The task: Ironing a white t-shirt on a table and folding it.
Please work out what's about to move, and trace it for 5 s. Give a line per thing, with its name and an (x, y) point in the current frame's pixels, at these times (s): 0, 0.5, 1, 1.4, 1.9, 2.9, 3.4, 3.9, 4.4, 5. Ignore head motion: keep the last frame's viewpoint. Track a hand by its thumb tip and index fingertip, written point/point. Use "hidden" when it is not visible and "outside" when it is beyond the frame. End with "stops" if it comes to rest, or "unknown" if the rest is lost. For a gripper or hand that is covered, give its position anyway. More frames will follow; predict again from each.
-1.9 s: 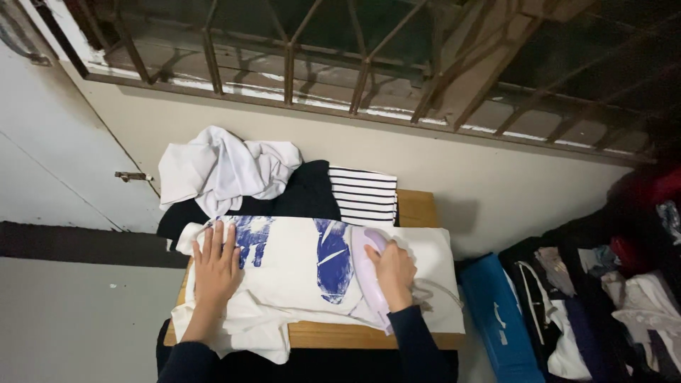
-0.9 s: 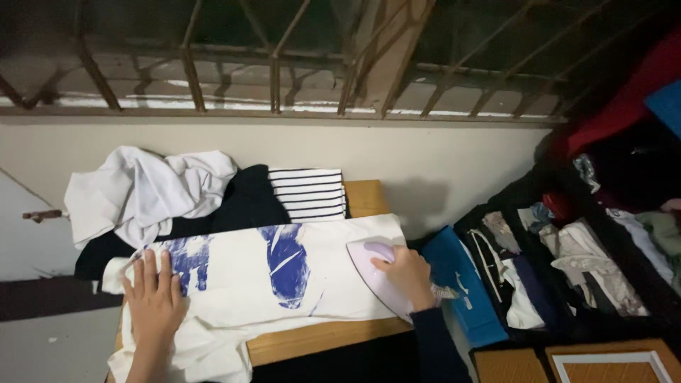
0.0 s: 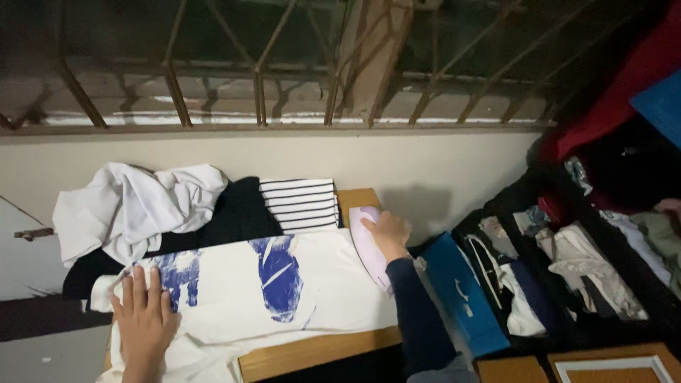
lilac clothes iron: (371, 245) (380, 262) (387, 286) (376, 242) (364, 189) (370, 183) stops
white t-shirt with blue print: (253, 296) (253, 296) (253, 296) (253, 296) (253, 296) (253, 296) (252, 301) (255, 306) (256, 287) (255, 227)
left hand: (166, 296)/(154, 270) (166, 294)/(154, 268) (167, 295)/(154, 268) (164, 300)/(152, 273) (172, 298)/(155, 273) (268, 345)/(274, 339) (266, 349)/(273, 332) (269, 345)/(277, 333) (211, 327)/(229, 305) (141, 209)/(155, 196)
right hand: (360, 220)/(379, 223) (376, 233)/(396, 238) (377, 256)/(399, 266) (372, 220)/(390, 223) (380, 173)/(381, 179) (403, 171)/(388, 164) (357, 206)/(359, 198) (263, 252)/(265, 242) (274, 207)/(278, 207) (326, 148)/(324, 140)

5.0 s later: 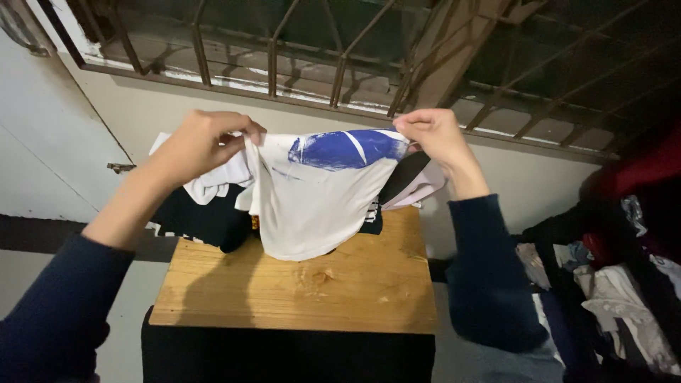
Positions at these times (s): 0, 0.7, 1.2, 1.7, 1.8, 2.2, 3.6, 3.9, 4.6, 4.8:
white t-shirt with blue print: (319, 186) (341, 177) (338, 219) (333, 258) (336, 247) (332, 236) (334, 245) (344, 215) (340, 174) (338, 177)
left hand: (244, 142)/(258, 134) (294, 115)/(299, 105) (267, 260)/(290, 243) (274, 304)/(288, 300) (284, 252)/(290, 245) (294, 199)/(290, 191) (311, 261)/(289, 237) (321, 224)/(306, 196) (333, 174)/(333, 151) (326, 178)/(325, 157)
right hand: (397, 128)/(396, 122) (421, 130)/(431, 124) (413, 259)/(412, 251) (393, 316)/(398, 310) (394, 260)/(396, 261) (378, 216)/(381, 214) (362, 248)/(374, 238) (373, 215)/(383, 203) (344, 173)/(356, 152) (339, 176)/(347, 156)

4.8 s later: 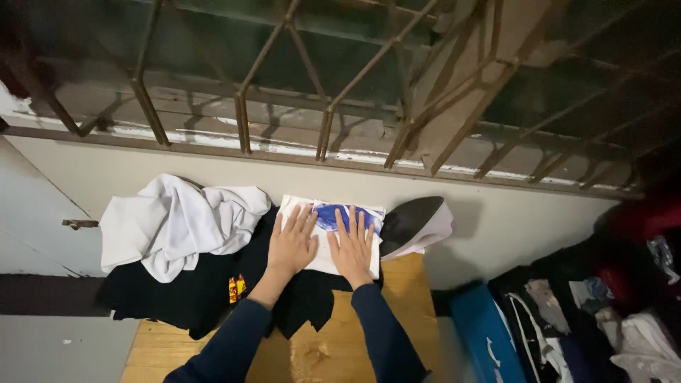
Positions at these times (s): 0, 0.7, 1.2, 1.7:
black garment: (298, 293) (298, 293) (267, 324) outside
left hand: (315, 237)/(313, 212) (311, 246)/(298, 218) (271, 282)/(260, 254) (255, 335)/(249, 322)
right hand: (330, 233)/(339, 210) (342, 242)/(359, 220) (300, 289)/(302, 262) (317, 271)/(298, 253)

